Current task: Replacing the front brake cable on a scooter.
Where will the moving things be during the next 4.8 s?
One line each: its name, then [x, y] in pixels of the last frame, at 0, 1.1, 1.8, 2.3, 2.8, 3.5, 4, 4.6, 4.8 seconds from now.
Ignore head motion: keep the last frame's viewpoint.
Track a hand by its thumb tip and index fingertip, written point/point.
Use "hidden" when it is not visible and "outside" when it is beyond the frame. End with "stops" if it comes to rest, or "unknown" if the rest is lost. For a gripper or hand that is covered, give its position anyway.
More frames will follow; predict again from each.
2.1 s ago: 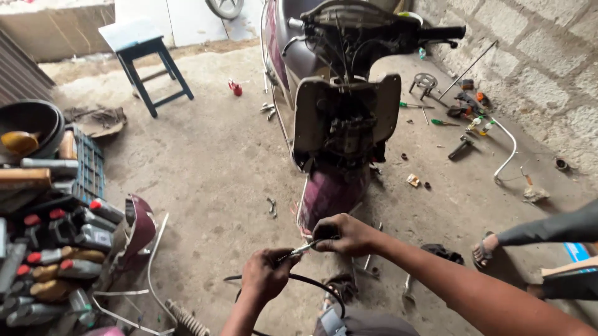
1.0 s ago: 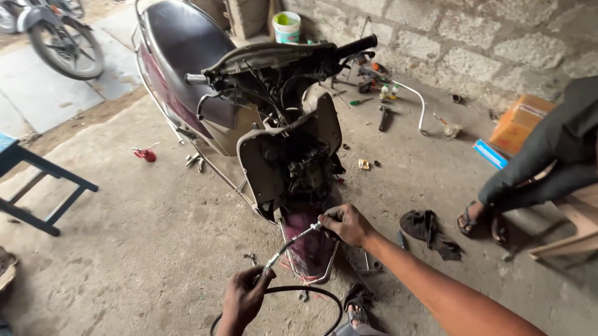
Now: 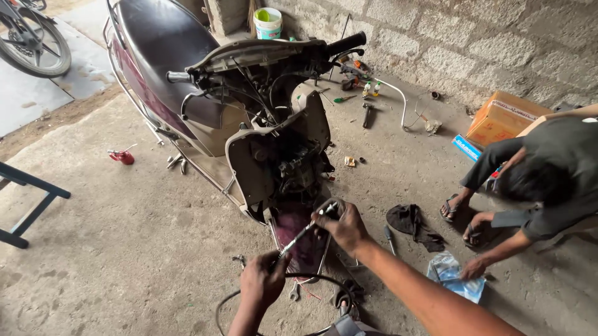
black brake cable: [304, 275] [295, 268] [261, 303] [251, 284] [239, 263] [256, 256] [273, 252] [278, 251] [286, 245]
left hand: [288, 255]/[284, 266] [236, 254]/[260, 260] [214, 254]/[222, 253] unknown
right hand: [314, 217]/[323, 213] [305, 280]/[309, 271] [322, 323]/[317, 305] [260, 203]/[255, 200] [243, 217]/[246, 212] [279, 225]/[277, 222] [281, 265]/[281, 267] [300, 257]/[300, 265] [292, 244]/[294, 250]

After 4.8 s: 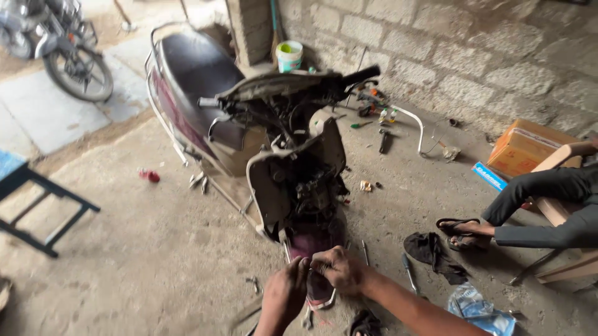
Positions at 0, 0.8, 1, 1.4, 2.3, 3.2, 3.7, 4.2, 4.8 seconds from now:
black brake cable: [306, 269] [367, 187] [342, 131] [335, 122] [332, 118] [365, 145] [362, 130] stops
scooter handlebar assembly: [285, 96] [285, 96] [285, 96] [285, 96] [285, 96] [285, 96] [285, 96] [298, 97] [299, 91]
left hand: [304, 260]/[302, 267] [344, 143]/[341, 144] [341, 127]/[337, 125] [334, 110]/[331, 112] [326, 104]/[329, 102] [329, 106]/[329, 110] [328, 104]/[330, 106] [335, 99]/[336, 98] [332, 93]/[334, 95]
right hand: [312, 268]/[314, 274] [352, 134]/[357, 143] [347, 124]/[353, 132] [339, 112]/[339, 121] [343, 115]/[338, 119] [346, 108]/[341, 107] [354, 101]/[357, 109] [383, 70]/[363, 68] [381, 74]/[371, 64]

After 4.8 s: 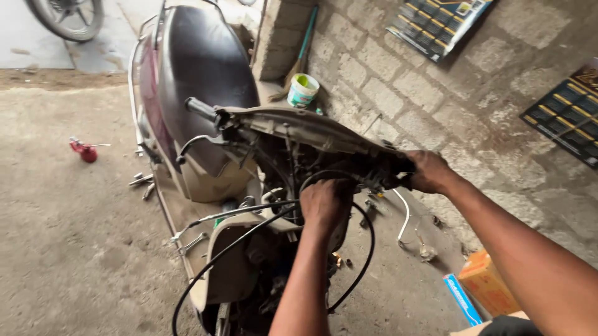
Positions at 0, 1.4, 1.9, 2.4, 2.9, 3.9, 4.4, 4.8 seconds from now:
black brake cable: [371, 247] [387, 277] [389, 275] [402, 264] [395, 254] [391, 243] [327, 270] [389, 320]
scooter handlebar assembly: [304, 147] [307, 147] [312, 146] [320, 141] [321, 142] [322, 135] [334, 140] [344, 143]
left hand: [350, 185]/[352, 187] [365, 194]/[361, 190] [371, 195]/[368, 187] [367, 191]/[365, 184] [370, 190]/[367, 183] [377, 195]/[373, 188] [401, 221]/[395, 217] [436, 251]/[434, 236]
right hand: [408, 174]/[400, 156] [397, 182]/[405, 169] [404, 174]/[405, 168] [407, 178]/[412, 165] [404, 173]/[407, 168] [400, 166]/[405, 160] [412, 173]/[411, 158] [418, 173]/[412, 152]

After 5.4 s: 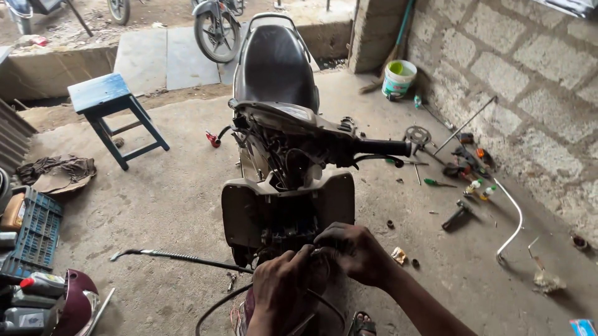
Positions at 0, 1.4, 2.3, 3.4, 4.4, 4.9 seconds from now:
black brake cable: [229, 297] [225, 307] [212, 288] [312, 250] [402, 287] [352, 301]
left hand: [308, 270]/[307, 241] [327, 280]/[320, 273] [285, 248]/[288, 238] [287, 213]/[291, 202] [284, 214]/[287, 215] [270, 232]/[265, 233]
right hand: [327, 251]/[317, 245] [338, 280]/[339, 275] [305, 295]/[298, 289] [355, 273]/[355, 274] [406, 207]/[397, 218] [383, 254]/[381, 256]

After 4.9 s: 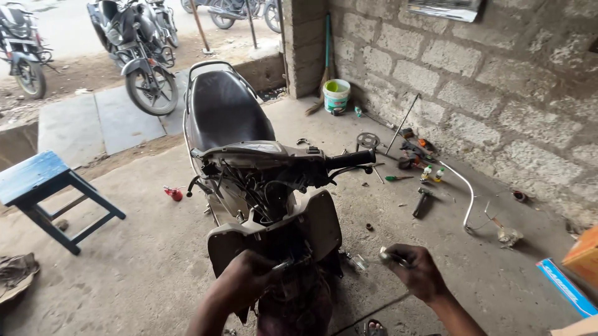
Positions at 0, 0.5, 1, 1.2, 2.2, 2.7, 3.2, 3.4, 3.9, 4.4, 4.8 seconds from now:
black brake cable: [369, 314] [391, 327] [353, 275] [389, 265] [245, 228] [386, 180] [394, 188] [401, 197] [396, 197] [391, 195] [399, 196]
scooter handlebar assembly: [263, 168] [263, 168] [263, 168] [263, 168] [263, 168] [276, 159] [279, 161] [279, 156] [274, 149] [265, 131] [269, 129]
left hand: [275, 272]/[270, 275] [296, 262]/[288, 277] [251, 253]/[260, 254] [248, 245]/[256, 246] [303, 191]/[302, 188] [297, 201]/[292, 198] [294, 195]/[294, 196] [294, 201]/[293, 206] [297, 208]/[293, 212] [297, 204]/[294, 201] [295, 194]/[287, 190]
right hand: [382, 260]/[379, 262] [384, 266]/[387, 277] [470, 141]/[455, 144] [498, 114]/[483, 120] [364, 181]/[358, 191] [360, 134]/[361, 146] [359, 140]/[361, 151] [360, 133]/[367, 143] [367, 142]/[372, 148] [360, 129]/[363, 134] [359, 134]/[361, 130]

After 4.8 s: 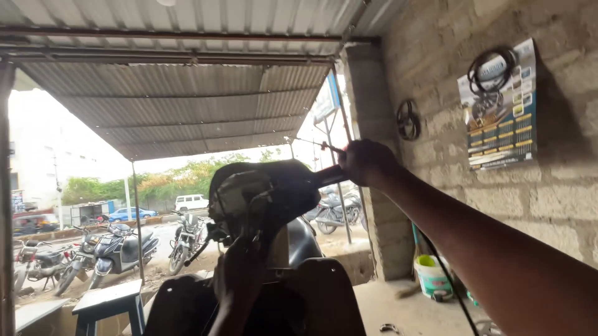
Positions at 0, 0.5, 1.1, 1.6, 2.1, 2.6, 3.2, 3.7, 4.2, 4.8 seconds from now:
black brake cable: [450, 280] [424, 263] [393, 270] [391, 264] [390, 261] [402, 255] [394, 256] [372, 271] [376, 267] [203, 292]
scooter handlebar assembly: [263, 194] [260, 211] [256, 208] [259, 208] [257, 204] [258, 206] [251, 205] stops
left hand: [255, 242]/[251, 243] [272, 231]/[274, 224] [270, 226]/[267, 229] [263, 221]/[257, 232] [264, 216]/[260, 215] [251, 221]/[244, 233] [272, 217]/[269, 215] [273, 212]/[272, 218] [273, 221]/[269, 214] [293, 233]/[292, 226]
right hand: [337, 153]/[347, 160] [341, 173]/[352, 175] [298, 171]/[303, 172] [309, 170]/[320, 182] [306, 172]/[316, 180] [305, 170]/[318, 180] [302, 168]/[308, 172] [288, 182]/[318, 193] [300, 182]/[310, 169] [309, 236]/[306, 222]

